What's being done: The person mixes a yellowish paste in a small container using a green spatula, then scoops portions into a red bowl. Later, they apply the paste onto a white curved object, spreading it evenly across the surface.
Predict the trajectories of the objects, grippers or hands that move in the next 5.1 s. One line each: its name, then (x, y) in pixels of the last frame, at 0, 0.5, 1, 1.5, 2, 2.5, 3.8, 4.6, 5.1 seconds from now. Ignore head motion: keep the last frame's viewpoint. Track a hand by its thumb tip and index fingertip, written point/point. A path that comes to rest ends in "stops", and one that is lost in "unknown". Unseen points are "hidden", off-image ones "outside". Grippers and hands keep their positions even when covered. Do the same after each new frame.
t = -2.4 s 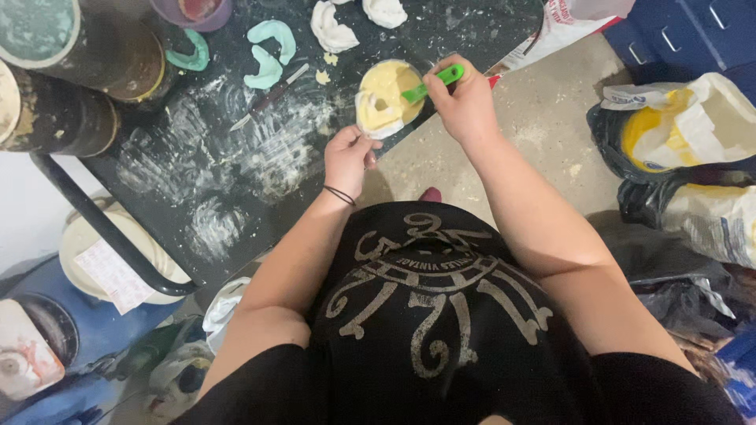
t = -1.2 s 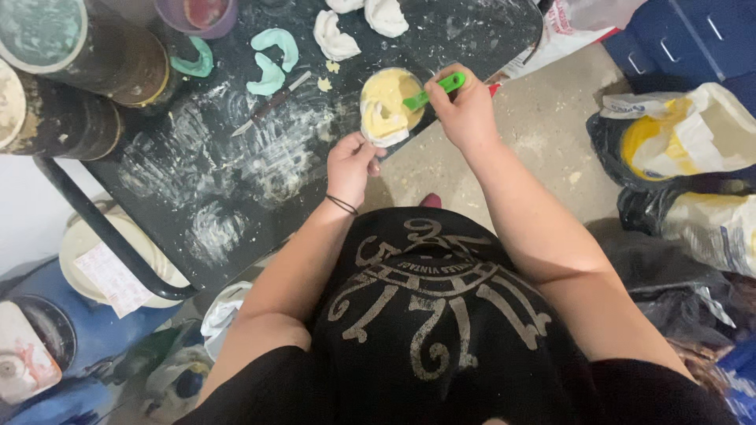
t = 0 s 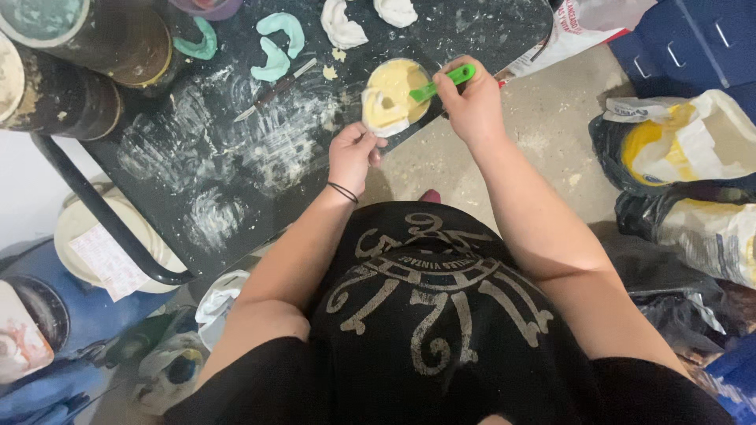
green spatula: (433, 87) (433, 89) (434, 86) (435, 86) (435, 87) (435, 91) (456, 61) (433, 112) (455, 88)
white curved dental impression tray: (385, 112) (386, 116) (387, 113) (386, 110) (388, 113) (385, 112) (389, 102) (359, 97) (355, 100)
left hand: (373, 132)/(378, 136) (373, 135)/(375, 148) (373, 133)/(377, 145) (374, 129)/(376, 143) (375, 132)/(376, 142) (371, 129)/(374, 145) (357, 119)/(369, 115) (353, 119)/(353, 107) (344, 117)/(351, 114)
right hand: (439, 75)/(444, 83) (437, 79)/(442, 86) (440, 76)/(447, 85) (440, 73)/(445, 83) (439, 77)/(445, 84) (440, 80)/(444, 85) (473, 38)/(467, 44) (444, 108)/(440, 101) (484, 85)/(476, 81)

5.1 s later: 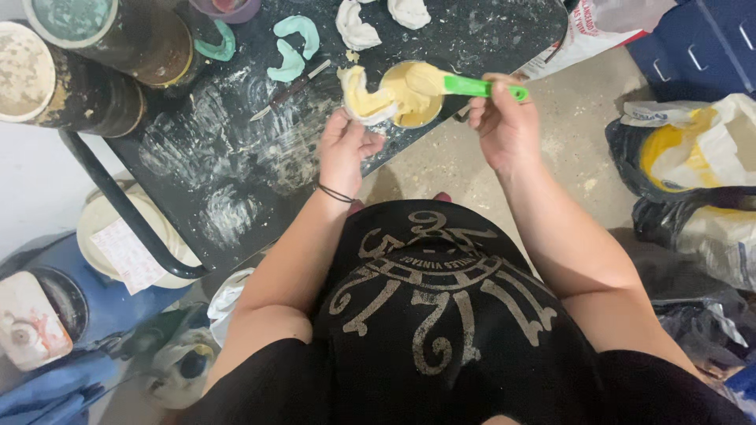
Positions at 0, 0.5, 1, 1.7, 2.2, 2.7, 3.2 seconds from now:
green spatula: (467, 86) (464, 107) (485, 100) (500, 86) (444, 100) (442, 122) (458, 104)
white curved dental impression tray: (367, 98) (404, 98) (408, 97) (398, 91) (350, 86) (363, 95) (390, 92)
left hand: (356, 114)/(364, 112) (389, 113)/(393, 114) (393, 112)/(395, 115) (387, 108)/(390, 109) (345, 105)/(347, 104) (358, 119)/(359, 109) (380, 113)/(388, 116)
right hand: (496, 83)/(488, 79) (467, 124)/(476, 102) (502, 119)/(503, 97) (524, 102)/(525, 84) (460, 107)/(461, 92) (464, 116)/(457, 113) (481, 112)/(479, 101)

